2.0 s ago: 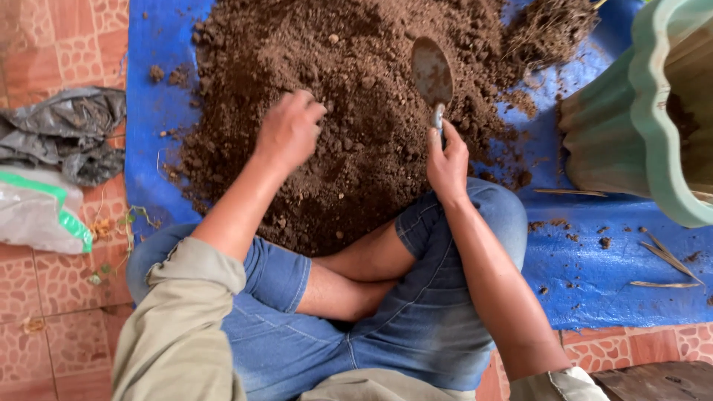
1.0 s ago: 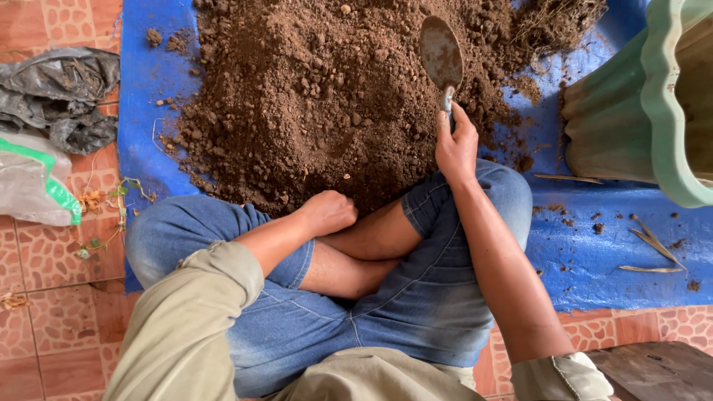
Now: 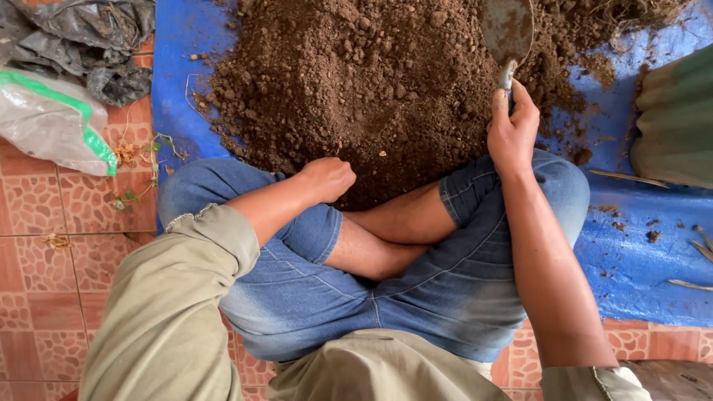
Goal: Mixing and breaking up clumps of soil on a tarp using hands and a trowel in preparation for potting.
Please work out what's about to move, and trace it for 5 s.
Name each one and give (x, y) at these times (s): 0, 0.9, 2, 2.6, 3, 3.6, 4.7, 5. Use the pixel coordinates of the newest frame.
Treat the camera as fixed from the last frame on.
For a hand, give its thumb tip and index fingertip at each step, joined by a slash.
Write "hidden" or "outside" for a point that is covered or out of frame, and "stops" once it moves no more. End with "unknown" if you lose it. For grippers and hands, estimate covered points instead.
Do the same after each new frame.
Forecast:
metal garden trowel: (507, 40) (509, 48) (507, 44) (502, 43) (502, 47) (503, 46) (512, 37) (528, 43)
left hand: (342, 180)/(330, 187) (347, 189)/(339, 193) (343, 80)/(345, 76) (340, 129)/(331, 52) (316, 90)/(330, 67) (331, 69)/(319, 89) (329, 171)/(314, 157) (312, 156)/(306, 156)
right hand: (508, 90)/(513, 78) (501, 96)/(503, 83) (499, 98)/(498, 88) (497, 98)/(494, 88) (498, 99)/(495, 88) (499, 100)/(498, 88) (513, 103)/(512, 86) (525, 103)/(529, 88)

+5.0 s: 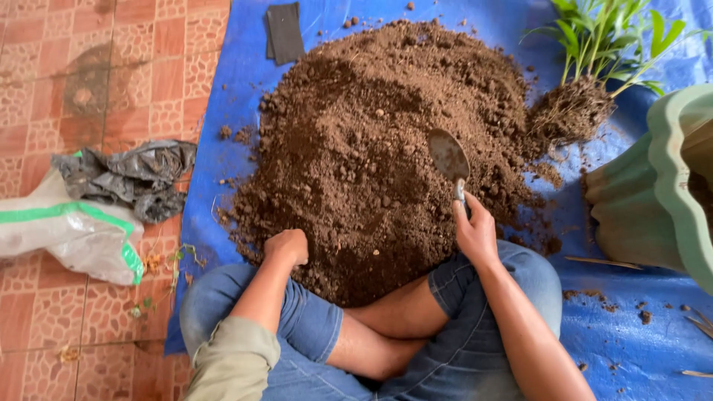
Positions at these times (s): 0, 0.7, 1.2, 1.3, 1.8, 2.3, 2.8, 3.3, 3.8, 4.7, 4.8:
metal garden trowel: (451, 164) (458, 138) (536, 158) (509, 148) (467, 119) (536, 113) (487, 132) (431, 101) (424, 144) (443, 114) (423, 142)
left hand: (302, 259)/(297, 259) (347, 180)/(318, 158) (339, 182)/(317, 155) (339, 183)/(317, 156) (340, 186)/(321, 160) (342, 186)/(325, 162) stops
right hand: (460, 201)/(462, 192) (467, 174)/(457, 172) (548, 171)/(549, 186) (511, 163)/(512, 179) (479, 138)/(484, 135) (538, 135)/(536, 140) (492, 140)/(487, 152) (455, 131)/(457, 121) (447, 170)/(452, 162) (459, 151)/(461, 144) (444, 178)/(445, 165)

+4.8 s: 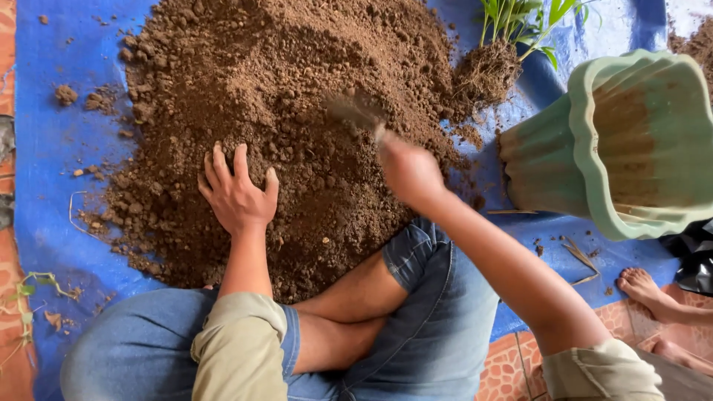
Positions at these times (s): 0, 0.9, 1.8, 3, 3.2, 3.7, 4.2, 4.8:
metal garden trowel: (360, 116) (358, 134) (309, 117) (469, 111) (439, 105) (408, 77) (370, 111) (388, 93)
right hand: (387, 157)/(385, 142) (378, 170)/(383, 152) (347, 149)/(341, 133) (480, 120)/(475, 125) (465, 117)/(463, 119) (428, 117)/(429, 104) (399, 146)/(400, 133) (404, 136)/(402, 126)

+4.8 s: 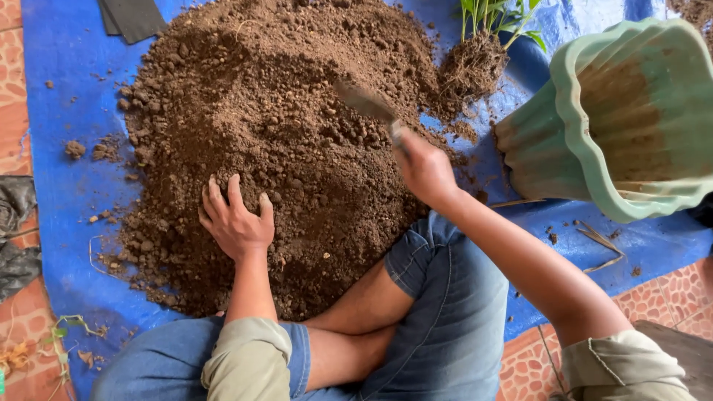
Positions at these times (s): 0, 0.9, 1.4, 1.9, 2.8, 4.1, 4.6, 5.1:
metal garden trowel: (373, 107) (378, 144) (389, 130) (414, 141) (417, 130) (412, 87) (425, 79) (379, 70)
right hand: (395, 147)/(392, 137) (405, 174)/(403, 158) (416, 165)/(414, 150) (440, 172)/(441, 161) (437, 154)/(436, 152) (429, 123)/(425, 121) (429, 96)/(428, 107) (393, 85)/(385, 96)

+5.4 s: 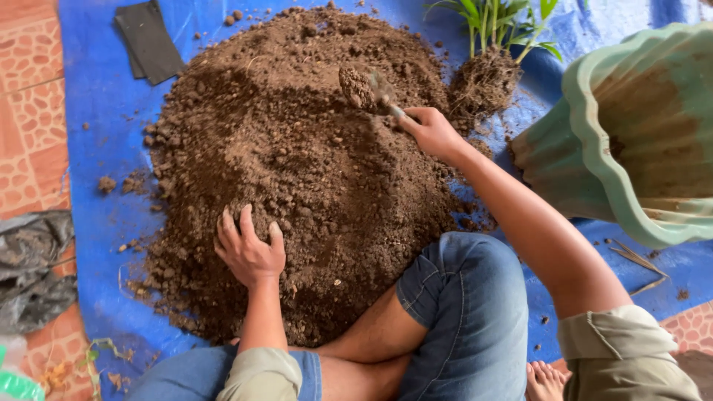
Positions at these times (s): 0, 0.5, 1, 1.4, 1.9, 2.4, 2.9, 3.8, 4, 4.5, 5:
metal garden trowel: (377, 94) (346, 150) (361, 151) (366, 151) (337, 146) (345, 159) (355, 146) (344, 153) (342, 153) (342, 148) (339, 148)
left hand: (275, 227)/(246, 207) (275, 227)/(247, 208) (273, 228)/(246, 209) (274, 227)/(246, 209) (269, 227)/(241, 210) (271, 223)/(242, 206) (281, 217)/(285, 205) (281, 219)/(275, 215) (275, 217)/(269, 209) (177, 236)/(151, 249) (146, 253)/(136, 251)
right hand: (401, 119)/(399, 120) (376, 180)/(376, 163) (391, 181)/(388, 163) (394, 183)/(396, 167) (372, 181)/(371, 165) (367, 194)/(370, 174) (377, 182)/(379, 166) (369, 185)/(374, 168) (369, 185)/(374, 168) (367, 180)/(371, 164) (362, 180)/(368, 165)

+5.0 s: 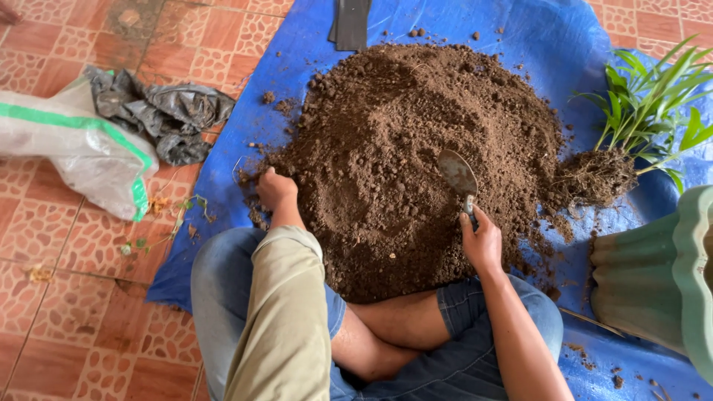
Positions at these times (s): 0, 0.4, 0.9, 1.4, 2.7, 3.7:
metal garden trowel: (460, 179) (462, 180) (469, 186) (470, 186) (452, 179) (307, 263)
round brown soil clump: (267, 97) (267, 97) (267, 97) (291, 109) hidden hidden
left hand: (278, 175)/(271, 171) (279, 155)/(284, 152) (298, 129)/(292, 127) (294, 120)/(286, 101) (352, 155)/(352, 131) (328, 132)/(312, 103)
right hand: (466, 212)/(474, 205) (468, 215)/(475, 207) (475, 220)/(484, 213) (475, 223)/(487, 209) (461, 214)/(465, 207) (314, 276)/(322, 290)

